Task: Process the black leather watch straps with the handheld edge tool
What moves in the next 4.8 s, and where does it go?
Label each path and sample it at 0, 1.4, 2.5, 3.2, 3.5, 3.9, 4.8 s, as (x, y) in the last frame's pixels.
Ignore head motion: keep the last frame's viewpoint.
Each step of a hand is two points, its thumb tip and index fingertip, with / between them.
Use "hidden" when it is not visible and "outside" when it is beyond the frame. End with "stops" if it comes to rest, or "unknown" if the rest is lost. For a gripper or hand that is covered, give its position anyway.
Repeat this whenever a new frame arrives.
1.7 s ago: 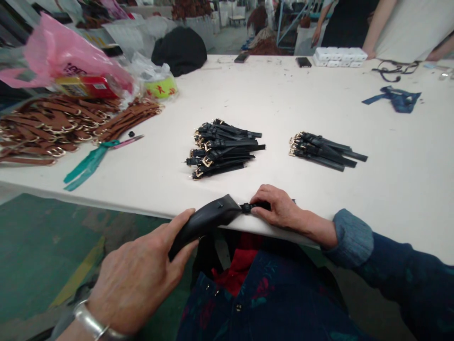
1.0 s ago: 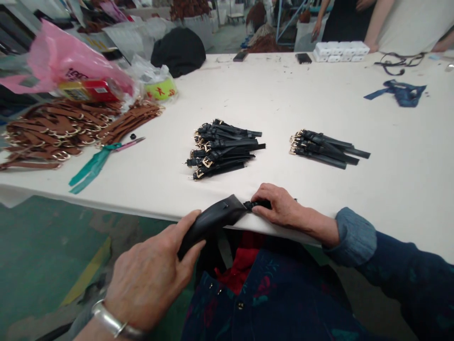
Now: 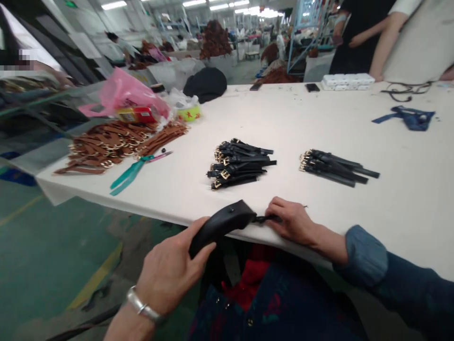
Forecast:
black handheld electric trimmer: (224, 221) (223, 228) (234, 227) (234, 224) (228, 234) (230, 237) (230, 239)
black leather strap with gold buckle: (271, 218) (266, 224) (277, 221) (277, 221) (268, 222) (285, 223) (288, 227)
left hand: (211, 241)/(209, 221) (208, 244)/(205, 224) (222, 244)/(223, 222) (221, 243)/(219, 221) (214, 253)/(214, 231) (215, 257)/(216, 235) (215, 259)/(217, 237)
right hand: (272, 222)/(269, 220) (271, 231)/(259, 224) (273, 227)/(271, 222) (273, 228)/(270, 221) (267, 220)/(264, 220) (267, 220)/(264, 220) (269, 220)/(266, 224)

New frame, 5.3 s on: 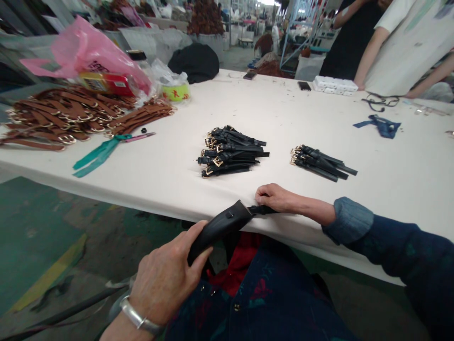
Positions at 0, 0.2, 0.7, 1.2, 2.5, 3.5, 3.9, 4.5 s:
black handheld electric trimmer: (221, 225) (223, 225) (220, 224) (225, 224) (230, 218) (250, 212) (236, 207) (239, 203)
black leather strap with gold buckle: (270, 209) (271, 209) (262, 208) (265, 210) (276, 208) (280, 206) (278, 207) (276, 207)
left hand: (206, 245)/(206, 223) (205, 244)/(206, 223) (203, 242)/(204, 222) (212, 241)/(216, 218) (218, 230)/(220, 214) (241, 224)/(240, 208) (225, 222)/(222, 204) (229, 219)/(223, 200)
right hand: (261, 202)/(260, 207) (265, 196)/(265, 201) (263, 210)/(264, 209) (267, 209)/(266, 212) (270, 216)/(266, 209) (275, 214)/(269, 210) stops

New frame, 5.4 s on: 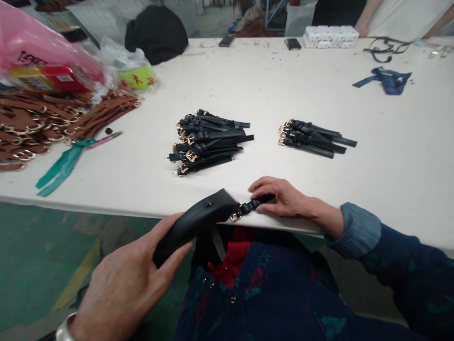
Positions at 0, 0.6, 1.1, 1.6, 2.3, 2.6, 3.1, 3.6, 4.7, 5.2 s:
black handheld electric trimmer: (197, 219) (198, 211) (159, 229) (168, 238) (176, 239) (193, 224) (202, 215) (204, 217) (203, 216) (201, 208)
black leather strap with gold buckle: (262, 201) (263, 197) (304, 143) hidden hidden hidden hidden hidden hidden hidden
black leather strap with gold buckle: hidden hidden hidden (211, 144) (252, 191) (253, 193) (252, 193) (254, 197) (258, 195) (253, 196)
left hand: (185, 240)/(178, 217) (187, 237)/(178, 217) (145, 251)/(141, 237) (154, 266)/(152, 247) (164, 267)/(156, 245) (180, 248)/(177, 222) (188, 238)/(187, 212) (187, 239)/(189, 215) (186, 237)/(190, 212) (188, 225)/(187, 205)
right hand: (259, 211)/(253, 203) (258, 206)/(252, 198) (291, 148)/(291, 135) (212, 150)/(205, 144) (250, 197)/(243, 198) (244, 204)/(238, 195) (249, 201)/(243, 199) (249, 204)/(242, 200) (237, 193)/(238, 196) (242, 189)/(243, 189)

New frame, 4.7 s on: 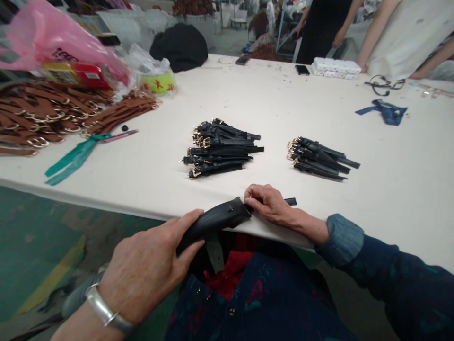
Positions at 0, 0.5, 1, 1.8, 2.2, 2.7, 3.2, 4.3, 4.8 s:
black handheld electric trimmer: (214, 220) (213, 211) (210, 213) (208, 215) (233, 216) (239, 201) (237, 203) (216, 197) (216, 207)
left hand: (198, 239)/(201, 215) (201, 228)/(199, 208) (196, 230)/(195, 210) (197, 225)/(195, 210) (215, 232)/(215, 209) (224, 216)/(222, 196) (227, 216)/(224, 198) (208, 212)/(199, 196) (206, 225)/(200, 208)
right hand: (247, 201)/(247, 204) (253, 197)/(253, 197) (264, 211)/(261, 206) (265, 212)/(261, 206) (267, 212)/(262, 205) (270, 211)/(266, 206) (269, 211)/(267, 206) (268, 213)/(264, 206) (260, 209)/(256, 204)

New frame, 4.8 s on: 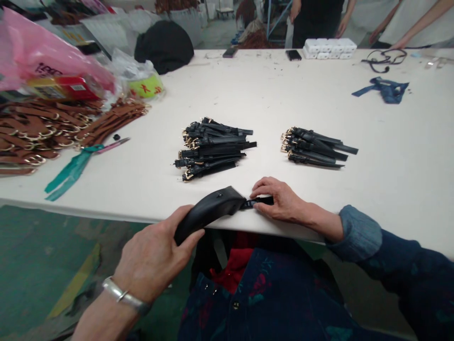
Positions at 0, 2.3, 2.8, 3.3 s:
black leather strap with gold buckle: (262, 201) hidden (256, 207) (263, 211)

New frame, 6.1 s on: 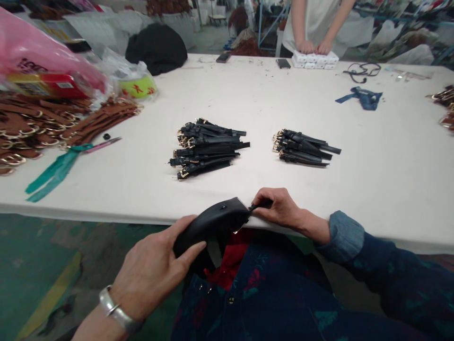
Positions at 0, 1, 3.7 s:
black handheld electric trimmer: (211, 221) (195, 222) (203, 228)
black leather strap with gold buckle: (261, 204) (251, 205) (255, 204)
left hand: (201, 241)/(197, 220) (183, 245)/(178, 223) (191, 250)/(188, 231)
right hand: (256, 211)/(256, 208) (254, 202)/(253, 203) (251, 212)/(247, 205)

